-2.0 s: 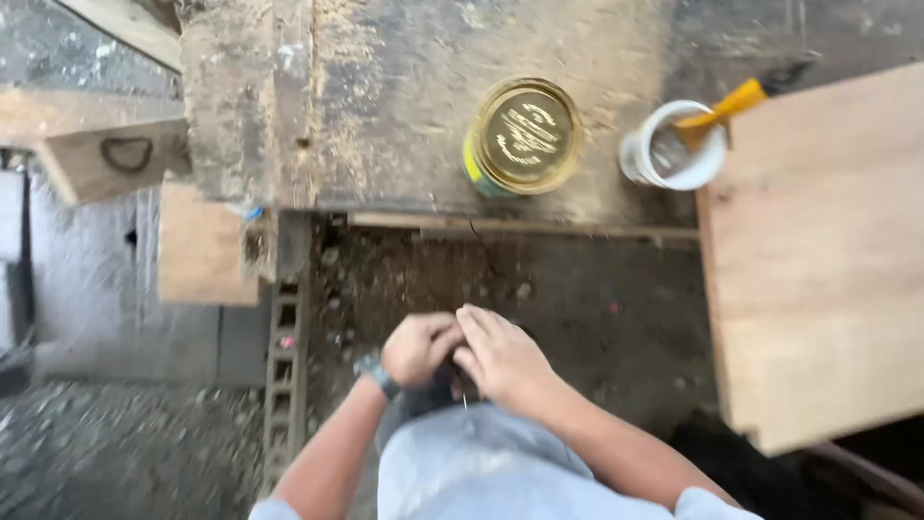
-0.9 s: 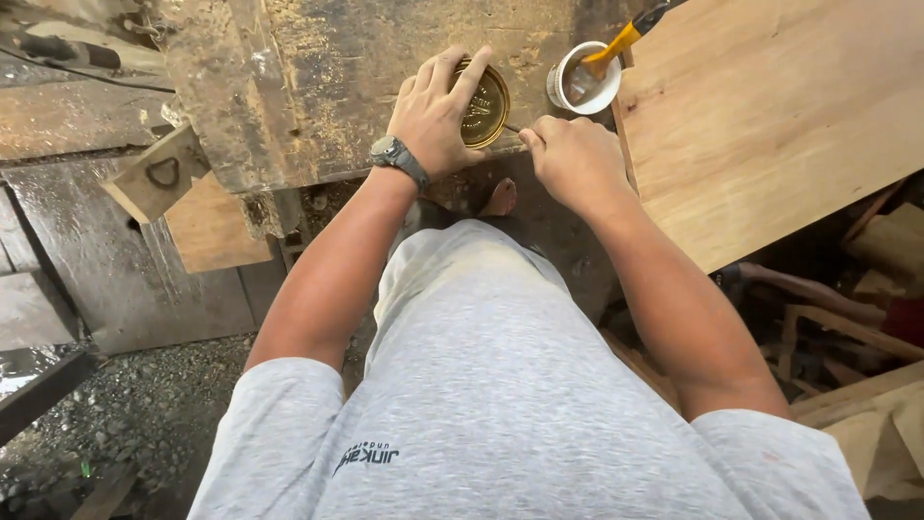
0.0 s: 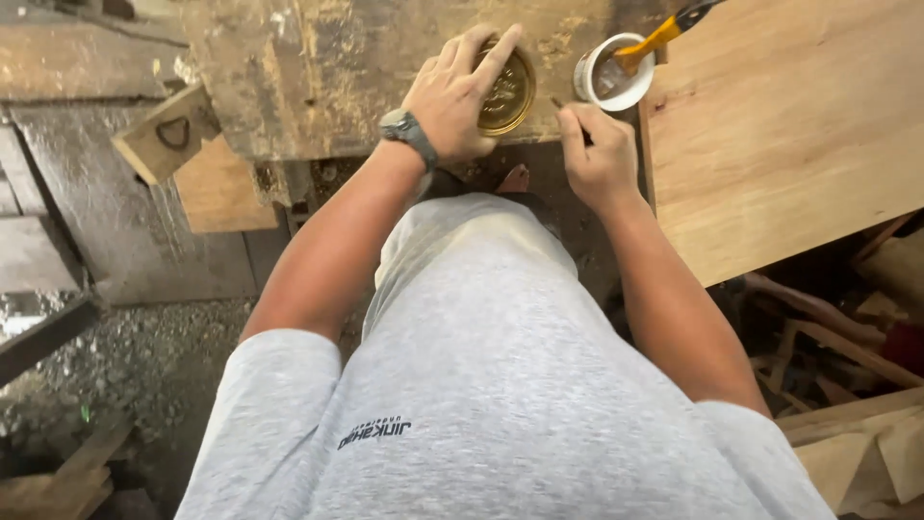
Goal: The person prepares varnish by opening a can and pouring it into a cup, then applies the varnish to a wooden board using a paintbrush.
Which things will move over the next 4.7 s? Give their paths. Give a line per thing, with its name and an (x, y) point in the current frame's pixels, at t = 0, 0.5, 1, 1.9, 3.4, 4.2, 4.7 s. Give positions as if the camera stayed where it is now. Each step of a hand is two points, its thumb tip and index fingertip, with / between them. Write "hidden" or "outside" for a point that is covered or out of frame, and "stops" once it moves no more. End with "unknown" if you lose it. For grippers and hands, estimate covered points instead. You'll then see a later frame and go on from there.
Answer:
thin metal prying nail: (566, 113) (521, 119) (523, 119) (526, 118) hidden (542, 115) hidden
left hand: (490, 140)/(516, 29) (490, 139)/(506, 33) (503, 131)/(504, 27) (508, 140)/(534, 47) (510, 120)/(533, 27) (519, 140)/(500, 33) (508, 116)/(522, 29)
right hand: (567, 113)/(560, 121) (530, 121)/(553, 140) (542, 132)/(545, 142) (532, 116)/(556, 136) (540, 119)/(543, 128) (551, 120)/(567, 138) (538, 116)/(539, 126)

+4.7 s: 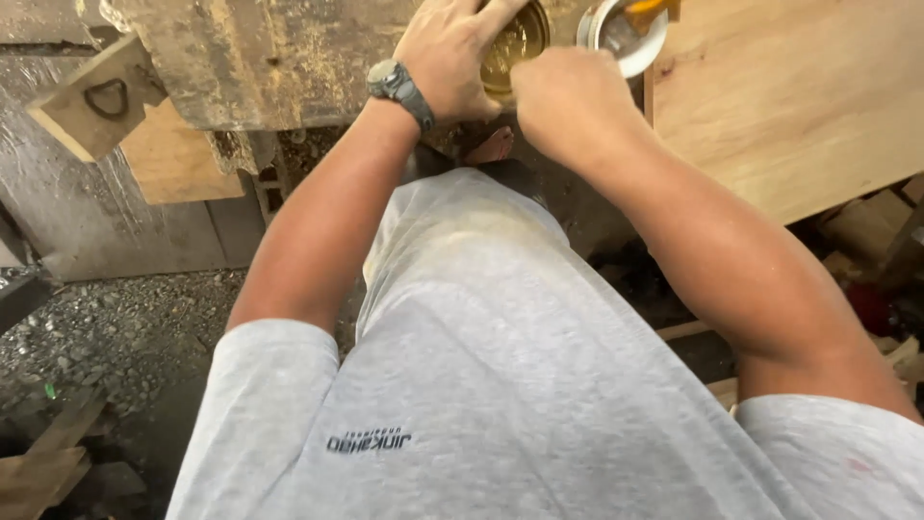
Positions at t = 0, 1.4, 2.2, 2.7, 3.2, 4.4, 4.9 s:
thin metal prying nail: hidden (549, 76) (543, 75) (558, 69) (558, 47) hidden hidden
left hand: (507, 94)/outside (509, 85)/outside (527, 80)/outside (534, 95)/outside (521, 108)/outside (525, 99)/outside (535, 104)/outside
right hand: (542, 95)/(541, 105) (557, 74)/(580, 100) (552, 77)/(558, 99) (566, 74)/(581, 102) (570, 48)/(594, 67) (532, 69)/(553, 93) (554, 59)/(580, 79)

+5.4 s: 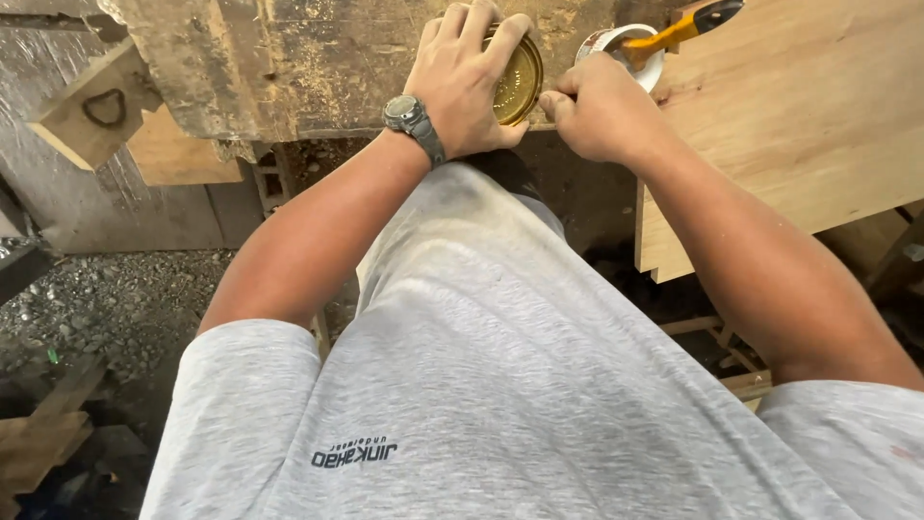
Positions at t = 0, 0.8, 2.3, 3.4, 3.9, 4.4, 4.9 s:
green and yellow varnish can: (502, 78) (500, 75) (488, 85) (483, 112) (470, 102) (454, 103) (478, 96)
round metal can lid: (507, 75) (507, 75) (507, 75) (507, 75) (507, 75) (449, 103) (481, 80)
thin metal prying nail: hidden hidden (541, 90) (511, 107) (499, 10) stops
left hand: (524, 121)/(525, 24) (533, 122)/(506, 6) (523, 115)/(516, 28) (479, 149)/(503, 44) (484, 176)/(488, 27) (467, 105)/(440, 47) (497, 133)/(442, 41)
right hand: (547, 99)/(588, 118) (555, 82)/(576, 101) (549, 96)/(554, 128) (515, 107)/(539, 137) (538, 69)/(530, 22) (475, 145)/(446, 80) (489, 125)/(436, 67)

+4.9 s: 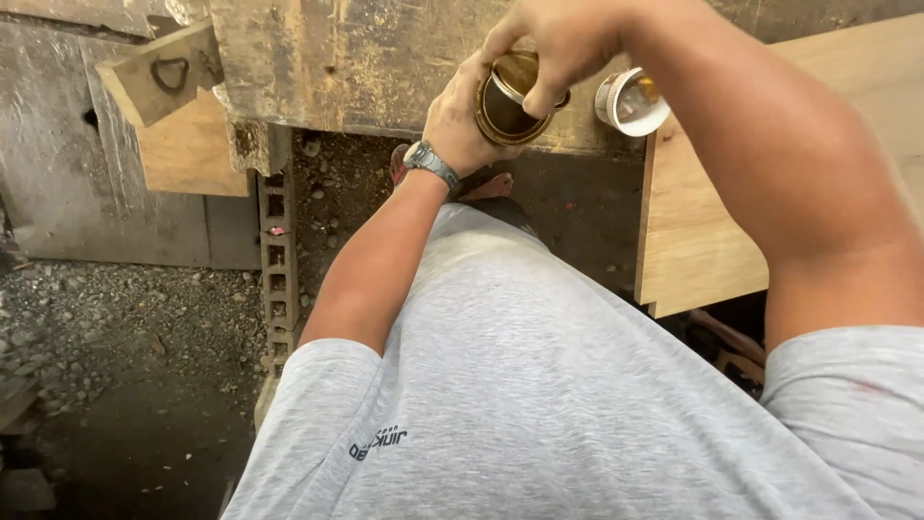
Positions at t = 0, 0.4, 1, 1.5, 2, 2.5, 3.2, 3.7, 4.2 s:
green and yellow varnish can: (513, 104) (507, 106) (430, 162) (583, 165) (721, 212) (746, 189) (646, 171) outside outside
round metal can lid: (523, 82) (556, 3) (489, 68) stops
white plastic cup: (634, 101) (634, 101) (634, 101) (634, 101) (634, 101) (634, 101) (637, 91) (771, 168) (815, 221)
orange-handled paintbrush: (645, 87) (645, 87) (645, 87) (645, 87) (645, 87) (645, 87) (645, 87) (820, 152) (871, 223)
large notched plywood board: (765, 188) (765, 188) (765, 188) (765, 188) (864, 197) (914, 167) (877, 137) stops
left hand: (523, 142)/(488, 51) (520, 144)/(484, 60) (452, 199)/(412, 113) (587, 209)/(575, 110) (708, 241)/(716, 174) (736, 195)/(740, 150) (658, 185)/(602, 143) (793, 29)/outside (849, 22)/outside
right hand: (533, 110)/(486, 64) (584, 3)/outside (504, 124)/(546, 75) (728, 331)/(701, 329) (715, 308)/(684, 291) (801, 275)/(783, 282) (643, 76)/(657, 64) (797, 161)/(781, 166) (836, 220)/(846, 264)

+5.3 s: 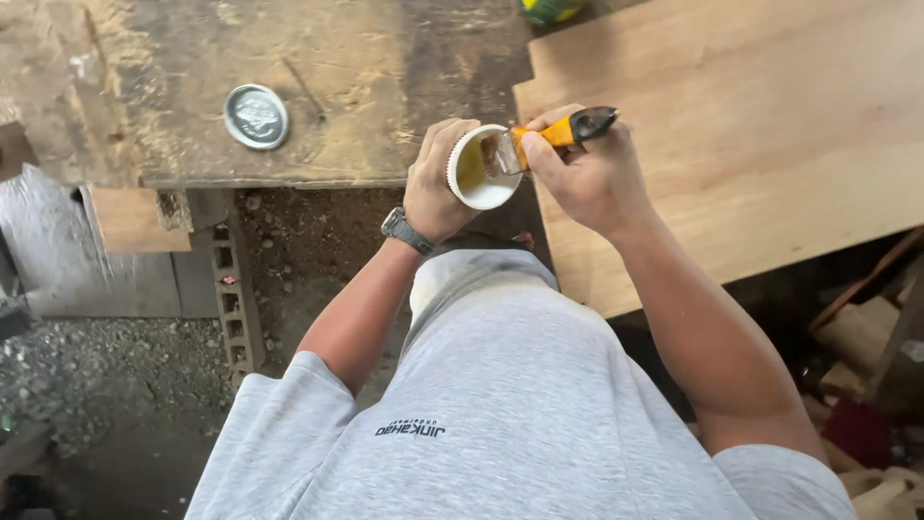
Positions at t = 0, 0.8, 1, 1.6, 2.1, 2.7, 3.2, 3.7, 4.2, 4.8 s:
white plastic cup: (485, 168) (358, 151) (334, 143) (329, 143) (364, 154) (365, 155) (361, 151) (354, 159) (354, 164) (349, 155)
orange-handled paintbrush: (552, 136) (410, 133) (383, 129) (413, 150) (436, 101) (390, 156) (393, 136) (376, 135) (386, 132) (459, 97)
left hand: (503, 181)/(477, 126) (380, 168)/(327, 117) (358, 155)/(299, 109) (351, 156)/(296, 108) (382, 175)/(343, 115) (382, 183)/(344, 119) (380, 176)/(341, 110) (374, 189)/(342, 124) (365, 197)/(337, 128) (366, 190)/(325, 117)
right hand: (530, 135)/(531, 128) (397, 140)/(402, 138) (380, 140)/(378, 121) (425, 164)/(404, 148) (436, 106)/(436, 95) (408, 173)/(382, 154) (403, 157)/(386, 132) (386, 157)/(370, 138) (399, 153)/(379, 132) (477, 65)/(466, 77)

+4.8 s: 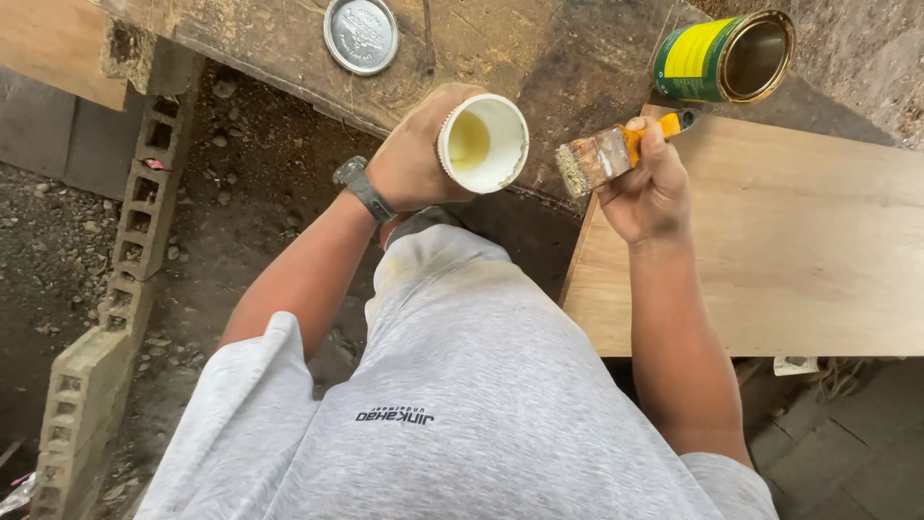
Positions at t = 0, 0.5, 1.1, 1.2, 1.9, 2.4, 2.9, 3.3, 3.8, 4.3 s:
white plastic cup: (482, 143) (496, 127) (494, 125) (498, 135) (498, 122) (511, 120) (528, 151) (520, 140) (526, 129) (543, 143)
orange-handled paintbrush: (624, 147) (546, 238) (601, 170) (599, 176) (612, 172) (640, 181) (619, 205) (632, 197) (656, 204) (628, 208)
left hand: (485, 186)/(491, 100) (518, 160)/(496, 84) (504, 124)/(482, 70) (498, 124)/(482, 79) (522, 127)/(478, 71) (518, 122)/(494, 67) (526, 159)/(523, 103) (531, 157)/(515, 92) (550, 134)/(512, 78) (549, 144)/(534, 92)
right hand: (654, 127)/(632, 130) (522, 224)/(522, 209) (593, 151)/(575, 159) (591, 159)/(576, 169) (606, 154)/(594, 169) (662, 171)/(640, 162) (589, 202)/(603, 189) (602, 190)/(620, 176) (623, 185)/(645, 187) (593, 197)/(611, 193)

